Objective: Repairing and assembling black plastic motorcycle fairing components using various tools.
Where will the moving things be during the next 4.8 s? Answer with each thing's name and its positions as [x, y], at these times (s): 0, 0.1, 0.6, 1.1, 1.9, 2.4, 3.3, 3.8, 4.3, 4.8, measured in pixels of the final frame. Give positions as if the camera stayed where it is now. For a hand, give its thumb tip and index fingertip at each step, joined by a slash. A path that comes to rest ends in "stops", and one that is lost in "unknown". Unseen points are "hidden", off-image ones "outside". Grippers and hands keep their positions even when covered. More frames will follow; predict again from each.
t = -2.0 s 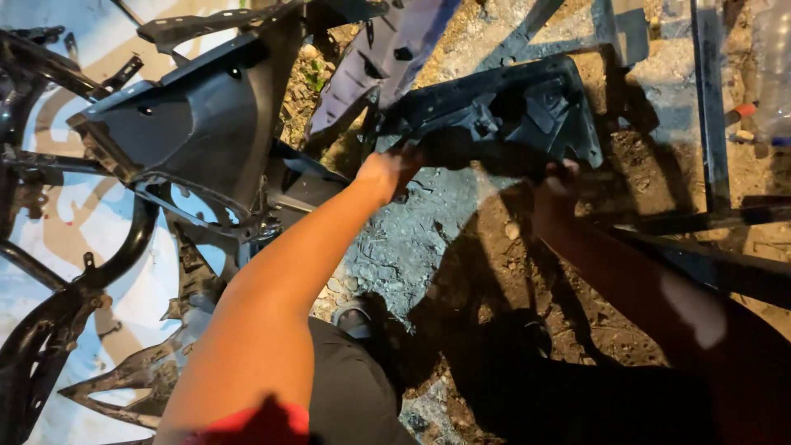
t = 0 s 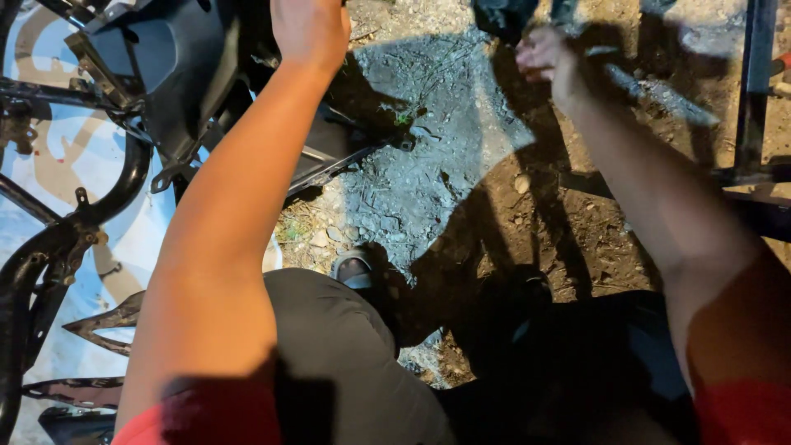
black angular plastic fairing panel: hidden [487, 14] outside outside [515, 82] stops
dark gray forked triangular fairing: hidden hidden hidden hidden outside outside [781, 294] outside outside outside
right hand: [539, 41]/[534, 43] [529, 78]/[523, 89] [513, 120]/[517, 136] [487, 83]/[492, 82] outside outside outside outside outside outside

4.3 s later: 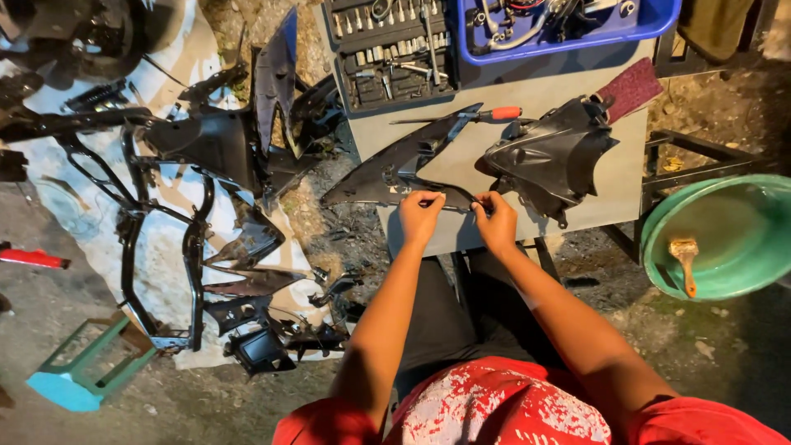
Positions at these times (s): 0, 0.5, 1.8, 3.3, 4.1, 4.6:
dark gray forked triangular fairing: [393, 171] [387, 161] [375, 148] [373, 134] [365, 126] [381, 121]
left hand: [443, 195]/[438, 195] [438, 188]/[433, 189] [404, 146]/[396, 136] [402, 129]/[396, 121] [414, 131]/[411, 127] [412, 127]/[407, 113]
right hand: [475, 203]/[479, 198] [473, 193]/[478, 187] [415, 123]/[428, 117] [441, 105]/[435, 96] [432, 107]/[422, 100] [445, 107]/[441, 87]

